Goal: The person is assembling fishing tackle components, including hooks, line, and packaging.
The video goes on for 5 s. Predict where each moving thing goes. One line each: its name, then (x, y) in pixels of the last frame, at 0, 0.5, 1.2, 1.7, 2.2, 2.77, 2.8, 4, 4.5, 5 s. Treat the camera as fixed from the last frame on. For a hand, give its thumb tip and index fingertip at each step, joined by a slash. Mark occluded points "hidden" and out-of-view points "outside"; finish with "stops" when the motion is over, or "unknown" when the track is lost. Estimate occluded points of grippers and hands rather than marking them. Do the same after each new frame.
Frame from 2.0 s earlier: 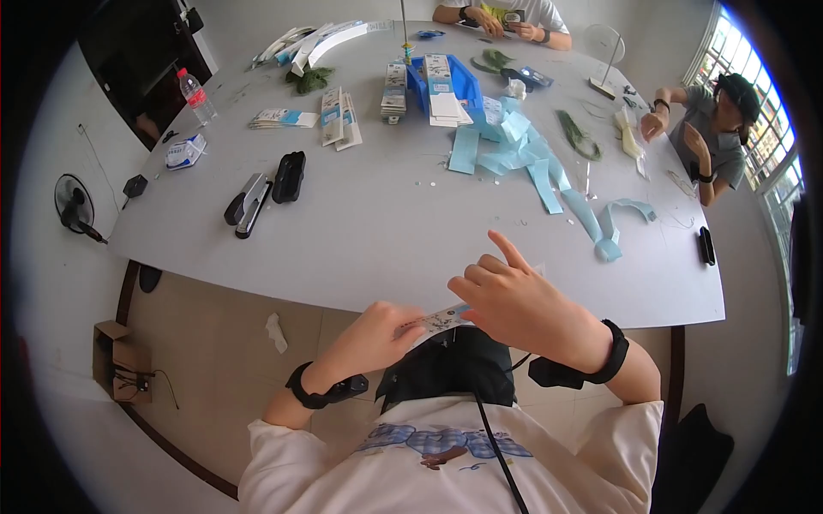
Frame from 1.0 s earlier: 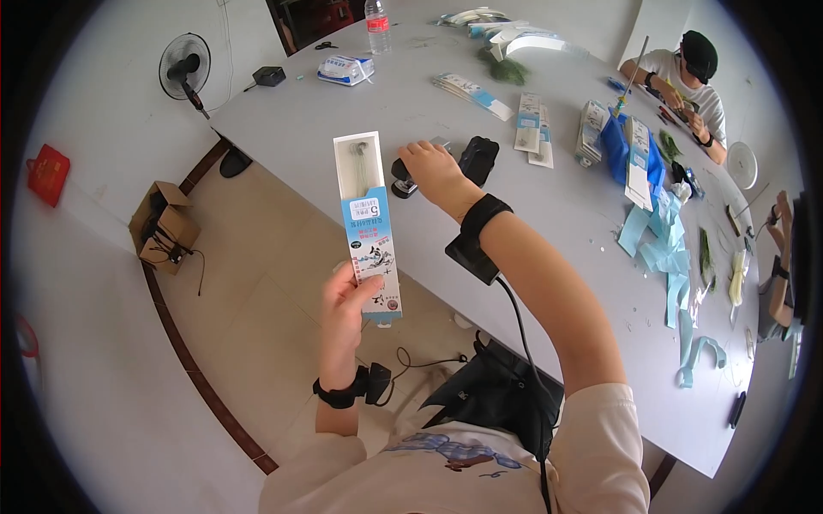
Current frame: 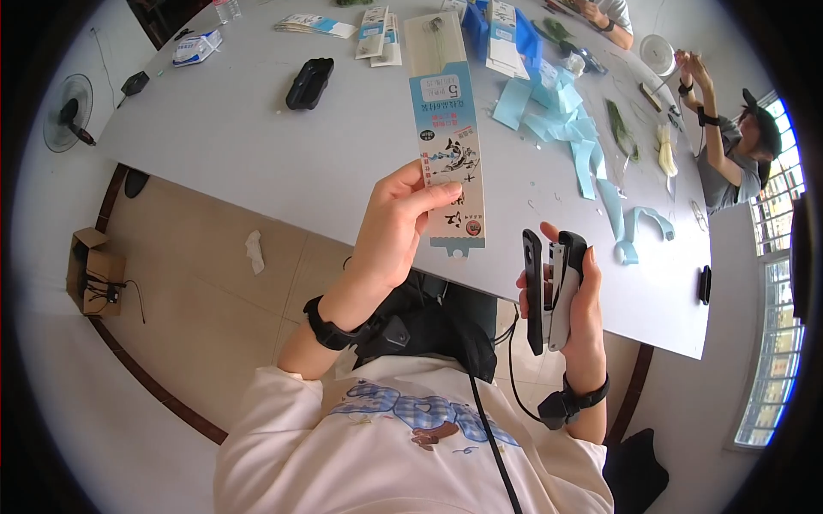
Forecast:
blue and white fishing hook package: (446, 131) (524, 153) (543, 151) (543, 147) (541, 149) (522, 156) (523, 156) (561, 142) (522, 134) (466, 129)
black and silver stapler: (553, 290) (529, 301) (532, 297) (529, 293) (527, 286) (519, 276) (519, 277) (535, 268) (520, 256) (502, 244)
left hand: (454, 187)/(464, 171) (530, 220)/(534, 210) (537, 232)/(536, 224) (535, 231)/(536, 220) (533, 230)/(537, 214) (530, 260)/(524, 215) (528, 268)/(522, 220) (549, 271)/(537, 236) (528, 263)/(523, 241) (481, 178)/(486, 173)
right hand: (593, 244)/(543, 226) (513, 318)/(528, 263) (513, 315)/(523, 257) (512, 310)/(521, 253) (513, 301)/(519, 252) (510, 284)/(514, 249) (511, 283)/(515, 249) (594, 190)/(558, 231) (571, 180)/(545, 227) (498, 191)/(502, 153)

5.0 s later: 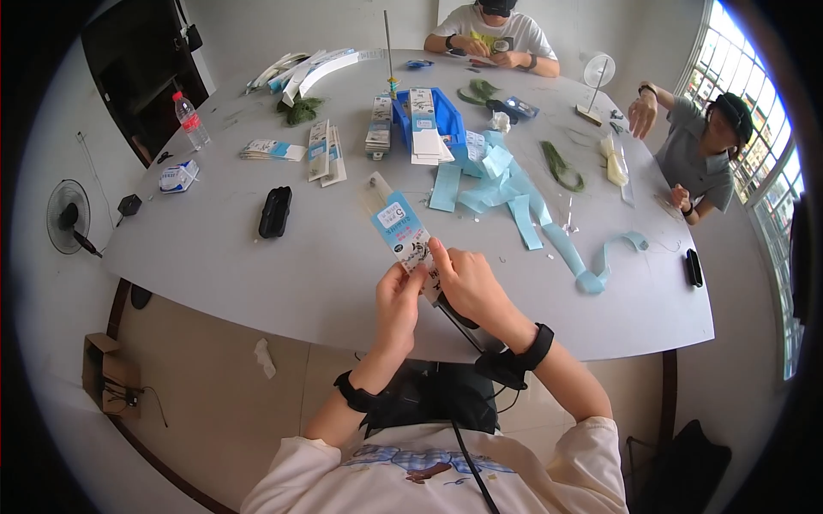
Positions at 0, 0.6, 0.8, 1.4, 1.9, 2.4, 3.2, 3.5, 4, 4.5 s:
blue and white fishing hook package: (400, 227) (379, 226) (398, 222) (447, 349) (439, 324) (410, 319) (417, 308) (414, 304) (364, 223) (319, 120)
black and silver stapler: (460, 315) (497, 274) stops
left hand: (421, 266)/(427, 260) (394, 261)/(402, 259) (409, 271)/(413, 266) (403, 317)/(401, 299) (431, 293)/(443, 276) (382, 264)/(440, 252) (424, 288)/(438, 257) (421, 284)/(437, 254) (354, 234)/(365, 224) (303, 127)/(306, 127)
right hand: (442, 272)/(436, 238) (484, 221)/(495, 226) (499, 268)/(489, 270) (454, 343)/(447, 346) (443, 351)/(437, 335) (431, 387)/(445, 344) (459, 366)/(454, 337) (465, 352)/(450, 338) (476, 346)/(463, 331) (569, 344)/(559, 336)

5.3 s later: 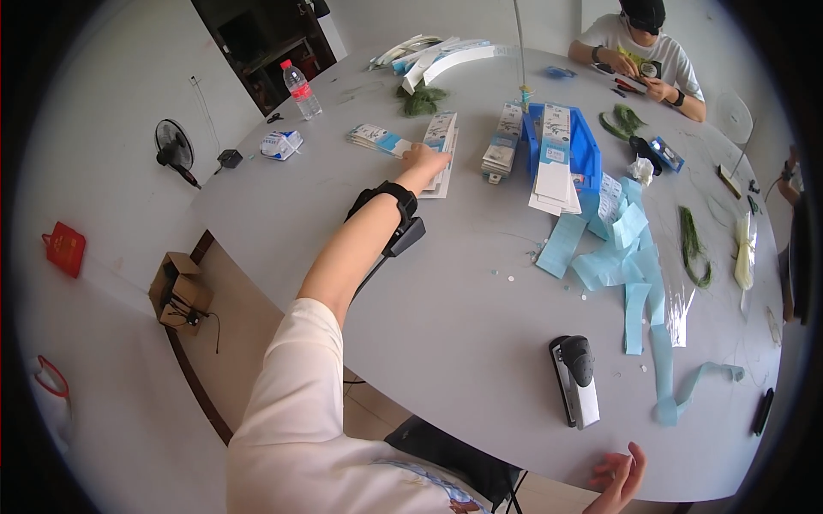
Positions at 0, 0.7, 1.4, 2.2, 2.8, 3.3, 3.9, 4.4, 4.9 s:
blue and white fishing hook package: (438, 136) (413, 117) (434, 162) stops
black and silver stapler: (575, 380) (575, 380) (575, 380) (575, 380) (689, 430) (699, 422) stops
small stack of blue and white packaging cards: (379, 139) (379, 139) (380, 139) (348, 140) stops
bunch of finished hook packages: (435, 173) (424, 124) (436, 167) stops
left hand: (447, 161)/(420, 152) (434, 145)/(400, 136) (352, 172)/(376, 153) (347, 250)/(372, 224) (486, 431)/(508, 392) unknown
right hand: (629, 456)/(631, 443) (633, 453)/(635, 439) (633, 459)/(637, 449) (574, 431)/(609, 407) (679, 455)/(680, 460) (690, 441)/(697, 451) (522, 273)/(535, 260) (539, 251)/(547, 250) (522, 272)/(531, 268)

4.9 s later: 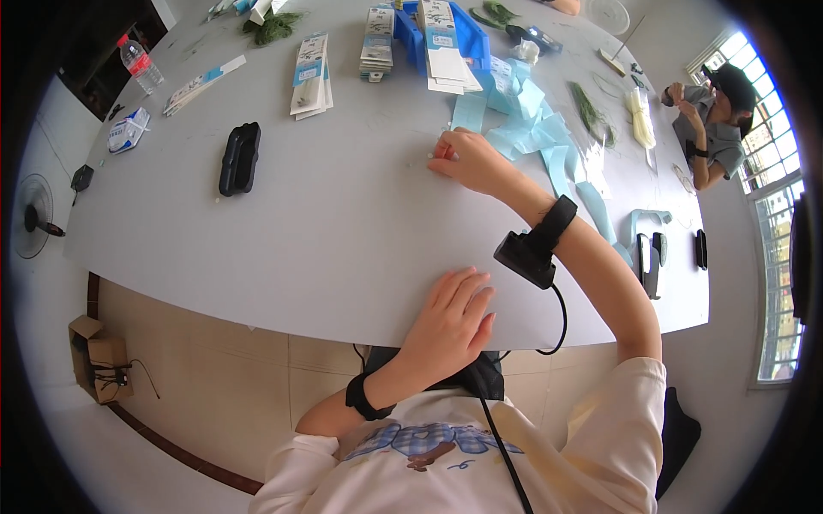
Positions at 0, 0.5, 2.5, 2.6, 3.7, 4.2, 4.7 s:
fishing hook with thin line: (432, 157) (448, 108) (488, 294) (488, 295) (492, 301) (489, 302) (489, 308)
left hand: (486, 318)/(490, 292) (472, 310)/(477, 285) (470, 299)/(476, 293) (470, 301)/(476, 293) (456, 304)/(470, 300) (462, 309)/(464, 305) (464, 311)/(465, 308)
right hand: (434, 163)/(441, 158) (453, 110)/(458, 119) (503, 290)/(498, 284) (503, 291)/(499, 286) (509, 309)/(505, 301) (515, 309)/(513, 306) (506, 317)/(505, 310)

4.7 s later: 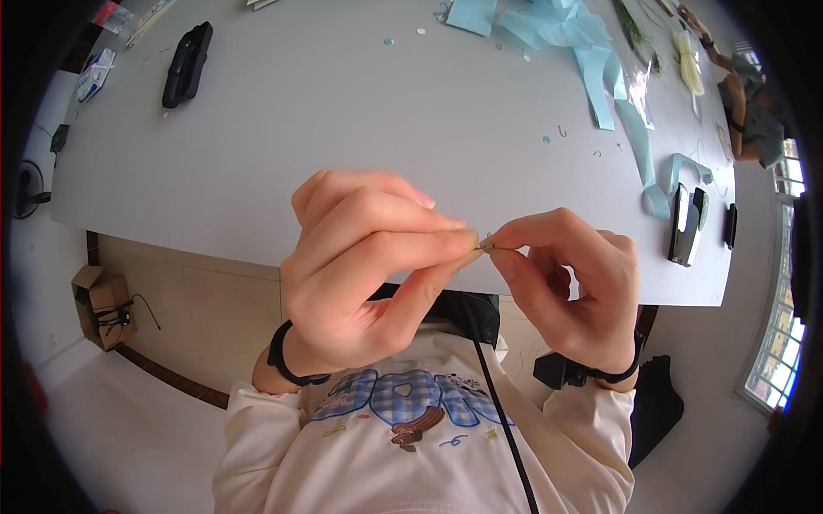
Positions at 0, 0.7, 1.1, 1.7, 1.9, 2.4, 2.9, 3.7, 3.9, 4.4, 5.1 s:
fishing hook with thin line: (484, 245) (260, 166) (225, 157) (408, 202) (412, 235) (418, 246) (313, 205) (327, 146) (335, 124) (338, 119) (354, 120)
left hand: (445, 246)/(444, 244) (253, 173)/(254, 173) (215, 167)/(215, 169) (378, 210)/(372, 212) (393, 238)/(385, 242) (389, 243)/(385, 249) (287, 203)/(284, 208) (321, 151)/(314, 151) (326, 127)/(322, 124) (324, 120)/(329, 113) (145, 203)/(140, 207)
right hand: (509, 262)/(509, 253) (601, 213)/(595, 211) (598, 183)/(591, 188) (592, 239)/(598, 180) (483, 265)/(472, 231) (492, 305)/(467, 232) (517, 260)/(491, 259) (624, 190)/(617, 202) (637, 172)/(633, 182) (622, 246)/(636, 230) (503, 282)/(512, 228)

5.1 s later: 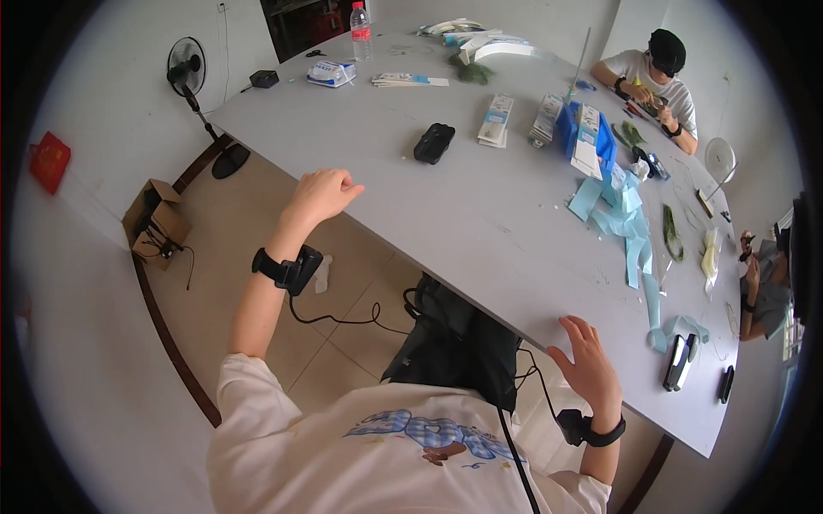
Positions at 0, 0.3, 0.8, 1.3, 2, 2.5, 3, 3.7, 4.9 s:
left hand: (359, 187)/(346, 186) (271, 178)/(259, 183) (274, 222)/(264, 227) (260, 208)/(254, 216) (312, 172)/(306, 156) (316, 173)/(319, 148) (312, 181)/(318, 154) (319, 168)/(321, 157) (497, 236)/(498, 234)
right hand: (554, 350)/(567, 319) (496, 367)/(491, 350) (463, 358)/(473, 331) (462, 365)/(465, 349) (436, 367)/(433, 354) (477, 375)/(480, 362) (505, 380)/(510, 368) (553, 381)/(556, 369) (547, 293)/(559, 265)

